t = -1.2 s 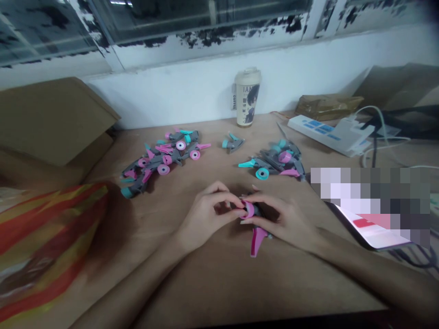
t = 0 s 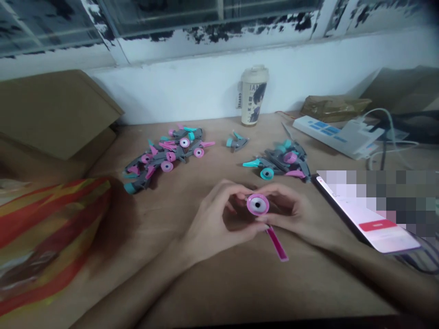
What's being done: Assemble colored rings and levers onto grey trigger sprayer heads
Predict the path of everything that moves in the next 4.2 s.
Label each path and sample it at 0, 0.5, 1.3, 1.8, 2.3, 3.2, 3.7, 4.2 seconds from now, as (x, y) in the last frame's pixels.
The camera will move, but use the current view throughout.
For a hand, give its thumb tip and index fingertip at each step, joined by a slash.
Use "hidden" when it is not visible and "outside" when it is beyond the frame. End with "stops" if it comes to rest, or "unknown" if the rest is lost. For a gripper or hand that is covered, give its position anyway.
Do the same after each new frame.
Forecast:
grey sprayer head with pink ring and lever: (262, 213) (261, 215) (266, 217) (264, 218) (273, 188) (277, 162) stops
grey sprayer head with pink ring and lever: hidden hidden hidden hidden hidden (163, 158) (252, 209) (255, 224)
left hand: (262, 226)/(255, 199) (248, 214)/(259, 199) (250, 216)/(265, 204) (249, 217)/(264, 207) (219, 181)/(212, 163) (179, 158)/(176, 148) (243, 192)/(248, 194) (246, 219)/(246, 213)
right hand: (259, 221)/(255, 201) (265, 217)/(255, 202) (265, 226)/(256, 203) (264, 226)/(253, 209) (265, 192)/(268, 172) (244, 195)/(243, 172) (243, 211)/(236, 189) (243, 228)/(229, 204)

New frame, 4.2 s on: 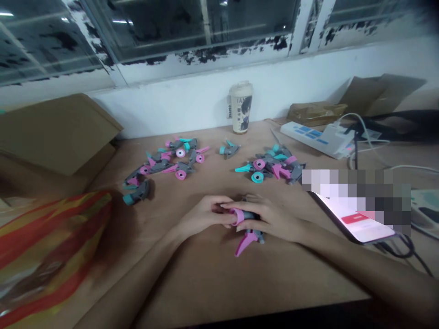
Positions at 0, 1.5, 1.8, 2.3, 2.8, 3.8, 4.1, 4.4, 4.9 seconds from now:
grey sprayer head with pink ring and lever: (247, 224) (245, 221) (244, 222) (246, 216) (247, 209) (248, 212) stops
left hand: (238, 220)/(239, 214) (237, 218)/(239, 212) (238, 220)/(240, 211) (237, 208)/(239, 202) (235, 211)/(242, 202) (233, 207)/(240, 208) stops
right hand: (237, 228)/(223, 207) (235, 225)/(225, 211) (234, 227)/(225, 213) (239, 222)/(231, 201) (242, 217)/(237, 195) (242, 220)/(237, 201) stops

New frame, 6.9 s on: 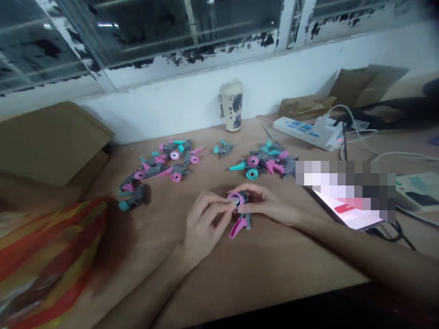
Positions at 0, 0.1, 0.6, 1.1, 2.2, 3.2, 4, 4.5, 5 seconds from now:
grey sprayer head with pink ring and lever: (241, 208) (242, 208) (241, 210) (246, 209) (245, 206) (245, 214) (245, 207) (262, 172) (258, 173)
grey sprayer head with teal ring and lever: (223, 148) (223, 148) (223, 148) (223, 148) (223, 148) (223, 148) (223, 148) (223, 148) (229, 170)
left hand: (229, 209)/(235, 207) (230, 210)/(236, 208) (232, 208)/(234, 204) (233, 211)/(233, 207) (231, 205)/(232, 201) (244, 225)/(244, 207) (233, 210)/(235, 206) (208, 181)/(212, 172) unknown
right hand: (239, 213)/(231, 195) (239, 213)/(232, 196) (240, 217)/(231, 199) (238, 219)/(230, 202) (239, 214)/(231, 197) (242, 217)/(234, 201) (238, 207)/(232, 194) (256, 166)/(261, 152) (248, 175)/(255, 154)

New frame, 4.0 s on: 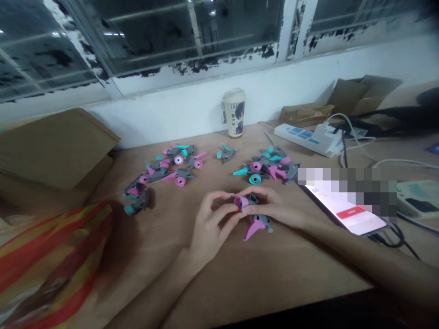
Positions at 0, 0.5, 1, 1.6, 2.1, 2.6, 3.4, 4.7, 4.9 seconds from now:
grey sprayer head with pink ring and lever: (251, 212) (266, 177) (260, 182) stops
grey sprayer head with teal ring and lever: (226, 154) (226, 154) (234, 175) (249, 218) (260, 220) (255, 220) (255, 220) (253, 218) (252, 218)
left hand: (238, 214)/(240, 211) (213, 185)/(216, 177) unknown
right hand: (244, 212)/(237, 199) (259, 172)/(264, 158) (251, 180)/(259, 160) (240, 227)/(236, 206) (248, 199)/(242, 216) (245, 201)/(243, 210) (248, 207)/(241, 205) (249, 209)/(244, 206) (249, 211)/(243, 209)

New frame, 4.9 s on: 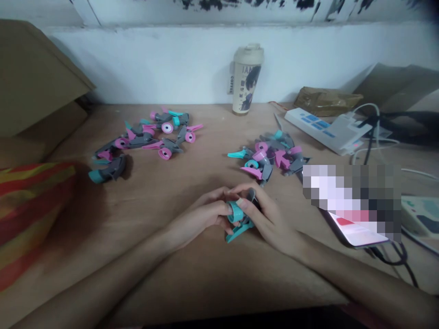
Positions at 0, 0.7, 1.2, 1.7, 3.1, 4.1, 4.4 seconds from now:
grey sprayer head with teal ring and lever: (241, 214) (252, 213) (251, 214) (249, 219) (242, 213) stops
left hand: (237, 212)/(242, 205) (240, 217)/(241, 207) (233, 212)/(244, 205) (231, 213)/(241, 210) (229, 200)/(231, 206) (223, 204)/(231, 204) (234, 205)/(237, 206)
right hand: (238, 203)/(232, 199) (249, 178)/(236, 196) (246, 181)/(240, 200) (238, 186)/(238, 204) (230, 224)/(231, 185) (228, 219)/(235, 207) (229, 216)/(235, 205)

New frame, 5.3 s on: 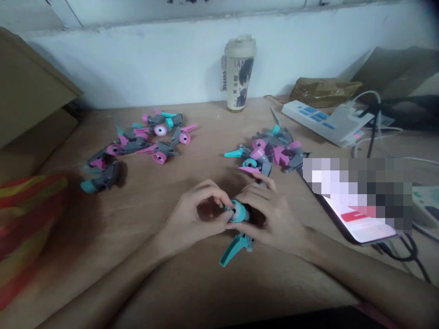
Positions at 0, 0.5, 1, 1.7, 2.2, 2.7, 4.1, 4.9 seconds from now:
grey sprayer head with teal ring and lever: (242, 221) (244, 221) (245, 223) (244, 216) (244, 215) (245, 222) (242, 199) (231, 143)
grey sprayer head with pink ring and lever: (162, 153) (162, 153) (162, 153) (162, 153) (162, 153) (162, 153) (162, 153) (185, 163)
left hand: (230, 212)/(232, 212) (229, 213)/(232, 213) (234, 215)/(236, 215) (231, 211)/(234, 212) (232, 219)/(238, 217) (247, 255)/(247, 232) (209, 203)/(212, 179) (187, 169)/(182, 163)
right hand: (231, 223)/(234, 213) (231, 222)/(236, 214) (229, 228)/(239, 213) (231, 221)/(238, 206) (235, 220)/(238, 207) (238, 228)/(239, 211) (235, 203)/(235, 188) (221, 175)/(224, 137)

